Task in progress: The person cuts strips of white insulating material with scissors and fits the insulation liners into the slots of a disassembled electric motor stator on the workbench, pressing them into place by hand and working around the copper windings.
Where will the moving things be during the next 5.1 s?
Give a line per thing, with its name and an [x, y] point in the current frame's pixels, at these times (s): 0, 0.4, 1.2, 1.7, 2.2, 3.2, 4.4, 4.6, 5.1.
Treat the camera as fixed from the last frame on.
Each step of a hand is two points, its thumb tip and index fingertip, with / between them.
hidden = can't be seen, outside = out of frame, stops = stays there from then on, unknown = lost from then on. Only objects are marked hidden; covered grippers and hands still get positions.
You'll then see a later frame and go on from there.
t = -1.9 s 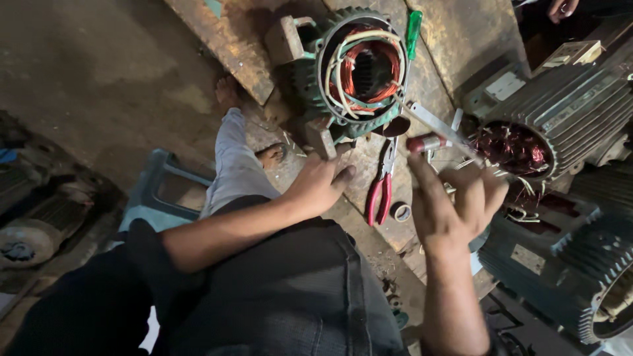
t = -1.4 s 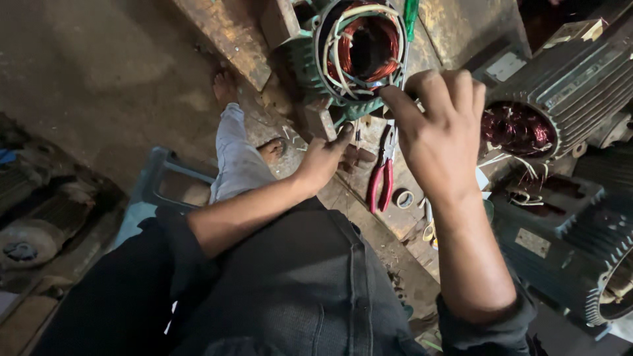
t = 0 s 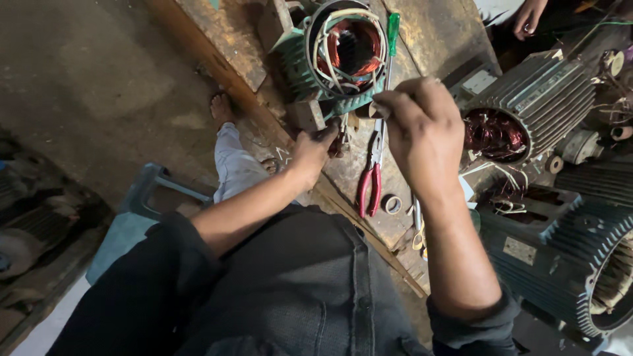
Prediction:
small green motor stator with copper windings: [336, 59] [336, 59] [336, 59] [336, 59] [336, 59] [324, 60] [322, 66] [325, 65] [331, 70]
left hand: [339, 120]/[340, 127] [336, 119]/[332, 131] [331, 123]/[331, 123] [327, 148]/[325, 141] [341, 156]/[322, 152] [349, 88]/[377, 96] [355, 92]/[365, 83] [359, 86]/[371, 79] [364, 85]/[374, 75]
right hand: [386, 106]/[382, 99] [380, 102]/[371, 93] [399, 118]/[401, 88] [341, 159]/[342, 132] [329, 156]/[331, 139] [375, 178]/[357, 175] [364, 219]/[363, 215] [368, 227]/[368, 221] [367, 242]/[365, 234]

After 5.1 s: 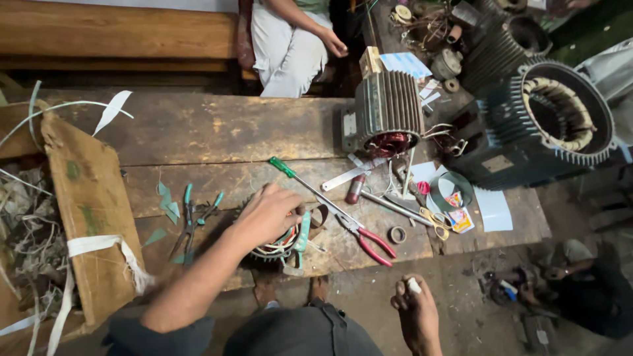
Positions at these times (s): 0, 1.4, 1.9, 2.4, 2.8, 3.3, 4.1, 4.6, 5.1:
left hand: [299, 221]/[298, 212] [282, 284]/[283, 285] [305, 284]/[308, 281] [252, 291]/[275, 277] [242, 264]/[239, 247] [252, 256]/[260, 231] [251, 243]/[260, 229] [237, 227]/[239, 218] [245, 242]/[261, 223]
right hand: [411, 280]/[404, 276] [380, 277]/[379, 273] [382, 264]/[379, 255] [403, 257]/[387, 239] [399, 226]/[375, 228] [349, 261]/[339, 249] [294, 261]/[280, 249] [285, 265]/[273, 254] [282, 269]/[282, 261]

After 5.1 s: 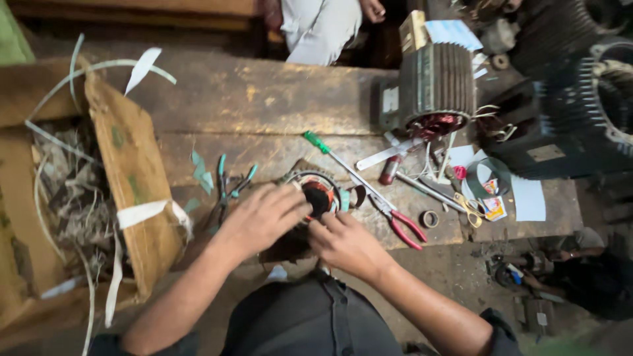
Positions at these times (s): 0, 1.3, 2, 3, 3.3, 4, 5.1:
small green motor stator with copper windings: [311, 203] [309, 205] [308, 208] [308, 210] [312, 206] [322, 209] [322, 209]
left hand: [289, 220]/[307, 202] [309, 200]/[319, 177] [306, 195]/[316, 176] [304, 191]/[307, 176] [297, 206]/[288, 185] [312, 230]/[308, 212] [336, 234]/[323, 210]
right hand: [323, 249]/[323, 240] [328, 246]/[311, 225] [597, 348]/[511, 280] [338, 236]/[336, 212] [354, 187]/[346, 160] [366, 214]/[353, 192] [336, 241]/[326, 222]

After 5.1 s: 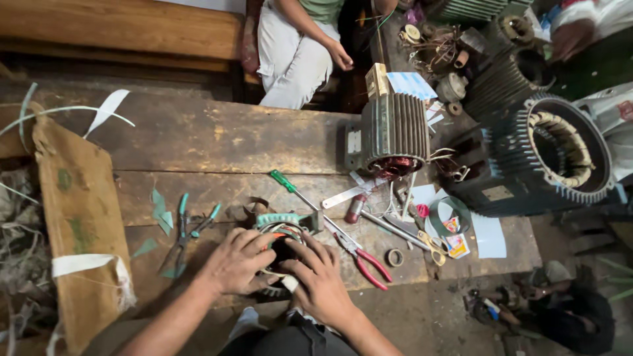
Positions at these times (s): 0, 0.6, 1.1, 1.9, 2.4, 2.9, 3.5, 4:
left hand: [291, 279]/[280, 253] [284, 275]/[275, 252] [285, 272]/[273, 253] [285, 283]/[293, 255] [273, 269]/[277, 259] [266, 281]/[283, 267] [268, 285]/[284, 267] [271, 281]/[287, 265]
right hand: [295, 284]/[285, 265] [297, 280]/[296, 249] [304, 271]/[304, 242] [296, 282]/[290, 263] [306, 275]/[300, 253] [307, 277]/[296, 253] [304, 275]/[296, 253] [305, 288]/[293, 255]

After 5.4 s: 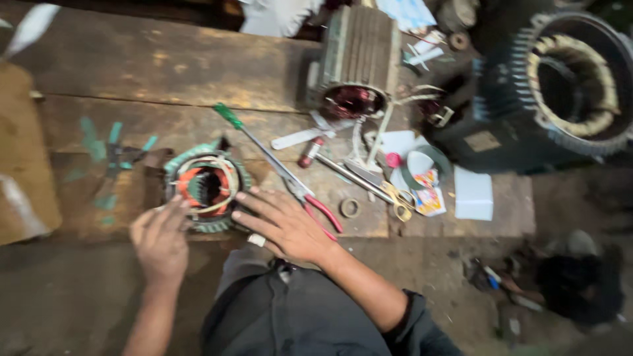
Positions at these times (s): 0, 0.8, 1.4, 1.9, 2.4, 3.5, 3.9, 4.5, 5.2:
cardboard box of scraps: [22, 158] [22, 158] [22, 158] outside [152, 22] hidden hidden [88, 79] [88, 79]
long white insulating tape strip: [32, 28] [32, 28] [32, 28] [32, 28] [32, 28] [177, 241] [227, 314] [246, 282] [265, 252]
left hand: [187, 218]/[188, 198] [177, 224]/[172, 203] outside outside [59, 87]/[45, 96] unknown
right hand: [260, 238]/[237, 211] [349, 215]/[348, 199] [319, 203]/[322, 188] [275, 212]/[275, 198] [260, 196]/[270, 180] unknown

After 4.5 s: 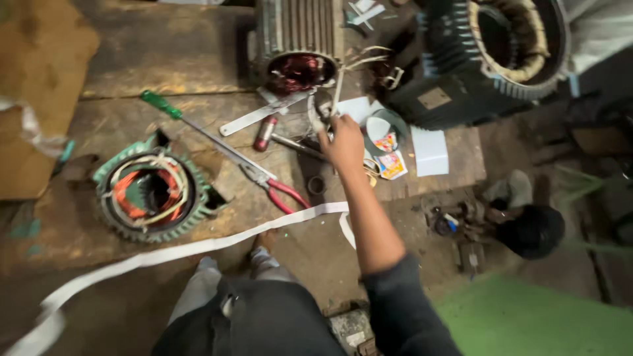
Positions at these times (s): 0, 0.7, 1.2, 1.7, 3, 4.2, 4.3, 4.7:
long white insulating tape strip: [225, 289] [239, 252] [249, 218] [322, 192] [229, 282] [227, 260] [222, 270] [188, 265]
thin wire loop needle: hidden [329, 106] [382, 117] [363, 178] [306, 218] [224, 273] [222, 274] hidden
right hand: [319, 133]/[327, 127] [324, 107]/[327, 107] [372, 130]/[370, 128] [378, 179]/[371, 173] [313, 231]/[304, 227] [229, 278]/[232, 272] [229, 279]/[229, 272] [343, 263]/[341, 241]

